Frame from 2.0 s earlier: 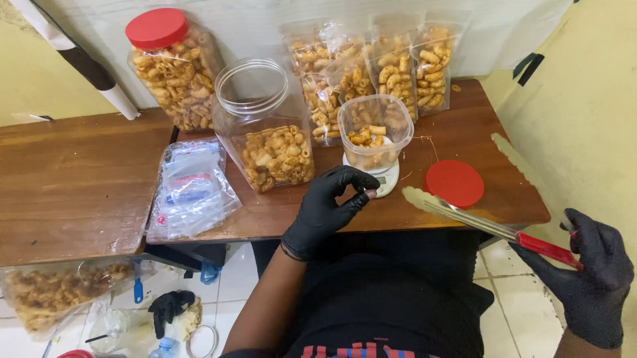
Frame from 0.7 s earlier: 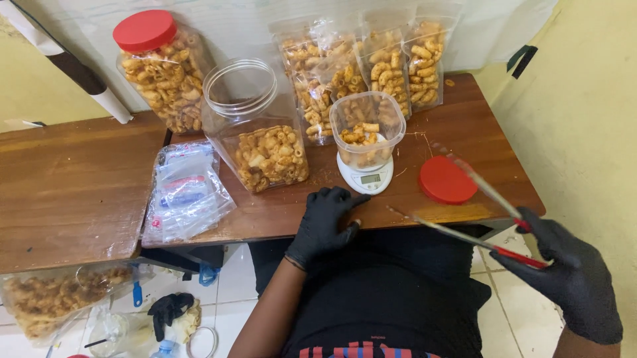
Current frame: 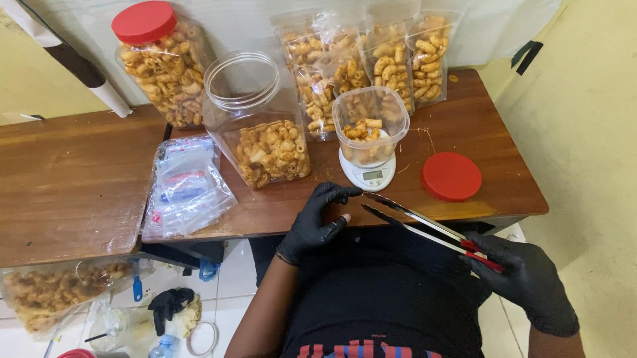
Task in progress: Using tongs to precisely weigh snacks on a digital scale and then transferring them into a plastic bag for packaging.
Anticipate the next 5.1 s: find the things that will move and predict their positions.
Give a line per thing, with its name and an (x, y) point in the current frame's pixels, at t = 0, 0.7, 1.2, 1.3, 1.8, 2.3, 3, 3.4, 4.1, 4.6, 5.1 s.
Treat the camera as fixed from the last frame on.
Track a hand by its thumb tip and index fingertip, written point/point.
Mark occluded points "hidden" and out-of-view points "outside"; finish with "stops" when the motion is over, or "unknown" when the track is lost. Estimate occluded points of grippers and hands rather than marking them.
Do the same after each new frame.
metal tongs with red handle: (434, 231) (472, 209) (559, 183) (563, 186) (566, 184) (599, 190) (580, 189) (579, 193) (573, 277) (555, 279) (587, 296)
left hand: (350, 214)/(359, 192) (350, 216)/(360, 200) (355, 221)/(364, 212) (355, 221)/(364, 212) (357, 223)/(365, 213) stops
right hand: (470, 266)/(470, 234) (500, 244)/(514, 221) (550, 215)/(583, 220) (548, 218)/(589, 219) (564, 228)/(597, 209) (580, 229)/(614, 236) (586, 228)/(621, 212) (574, 238)/(608, 222) (606, 286)/(589, 284) (571, 285)/(547, 291) outside

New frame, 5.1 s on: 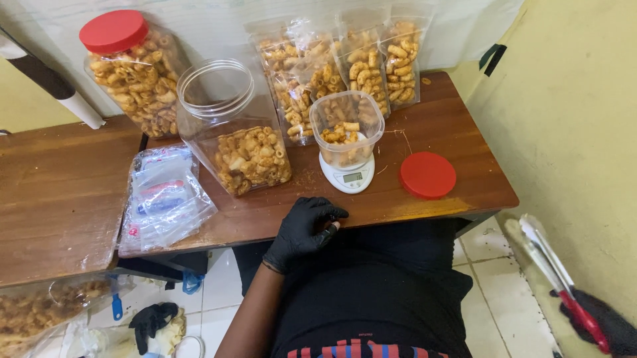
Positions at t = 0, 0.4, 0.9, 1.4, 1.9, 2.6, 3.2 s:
metal tongs with red handle: (559, 281) (593, 215) (576, 220) (600, 224) (575, 217) (483, 138) (298, 44)
right hand: (613, 278)/(605, 287) (582, 249)/(602, 240) (587, 247)/(604, 234) (599, 251)/(628, 239) (568, 252)/(593, 234) (487, 192)/(509, 158) (339, 66)/(353, 31)

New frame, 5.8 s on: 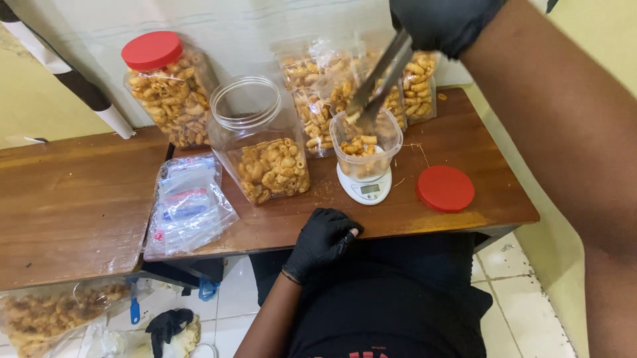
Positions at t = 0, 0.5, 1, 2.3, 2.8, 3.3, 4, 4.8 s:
metal tongs with red handle: hidden hidden (271, 63) hidden (395, 76) (290, 41) (251, 103) (254, 105)

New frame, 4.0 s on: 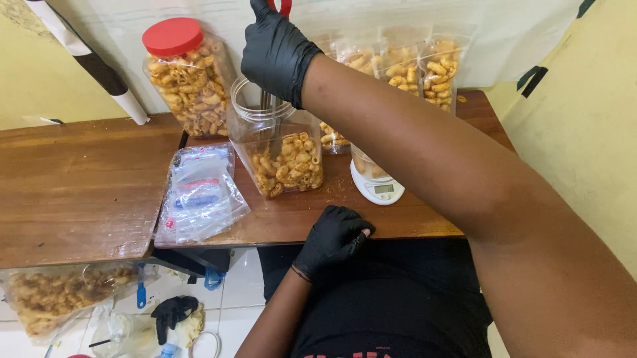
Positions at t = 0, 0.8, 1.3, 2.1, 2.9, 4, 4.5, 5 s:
metal tongs with red handle: (271, 94) (273, 96) (273, 106) (279, 66) hidden outside (306, 29) (274, 94)
right hand: (276, 58)/(280, 65) (280, 53)/(286, 62) (275, 67)/(283, 72) (294, 21)/(298, 28) unknown

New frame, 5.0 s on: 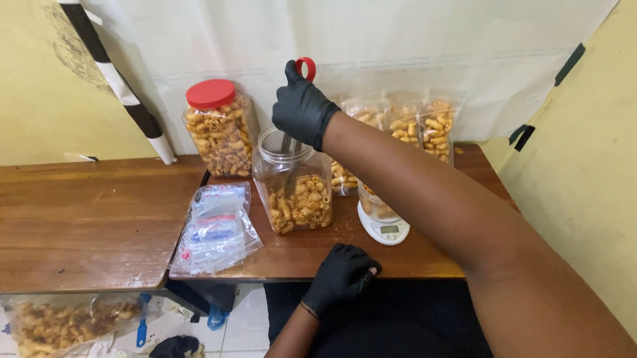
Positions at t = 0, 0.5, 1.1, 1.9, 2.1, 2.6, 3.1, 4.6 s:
metal tongs with red handle: (293, 144) (290, 153) (305, 121) (296, 140) (301, 139) (300, 146) stops
right hand: (297, 109)/(300, 115) (299, 120)/(302, 128) (327, 93)/(324, 103) (307, 117)/(314, 117) (317, 107)/(320, 109) (313, 107)/(315, 114) (304, 122)/(310, 120) (306, 118)/(310, 120)

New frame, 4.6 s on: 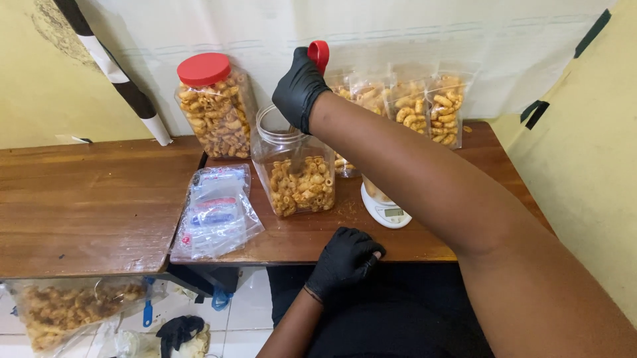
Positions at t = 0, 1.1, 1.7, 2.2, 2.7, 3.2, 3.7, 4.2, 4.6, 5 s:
metal tongs with red handle: (303, 129) (435, 95) (466, 144) (461, 227) (502, 237) (456, 177) (408, 198) (435, 193) (443, 198) (463, 228)
clear plastic zip bag: (224, 222) (224, 222) (224, 222) (215, 216) (238, 221) (332, 275) (374, 273) (380, 275) (380, 292) (387, 290)
left hand: (380, 256)/(380, 253) (378, 256)/(379, 255) (290, 241)/(295, 224) (235, 234)/(236, 215) (227, 240)/(210, 249) (283, 257)/(294, 253) (341, 238)/(345, 224) (337, 233)/(347, 219) (338, 238)/(349, 228) (360, 226)/(363, 219)
right hand: (305, 95)/(310, 98) (473, 80)/(452, 78) (496, 187)/(504, 127) (477, 279)/(483, 240) (453, 335)/(440, 280) (427, 246)/(406, 200) (368, 242)/(366, 223) (376, 240)/(379, 207) (390, 246)/(379, 215) (379, 240)/(374, 222)

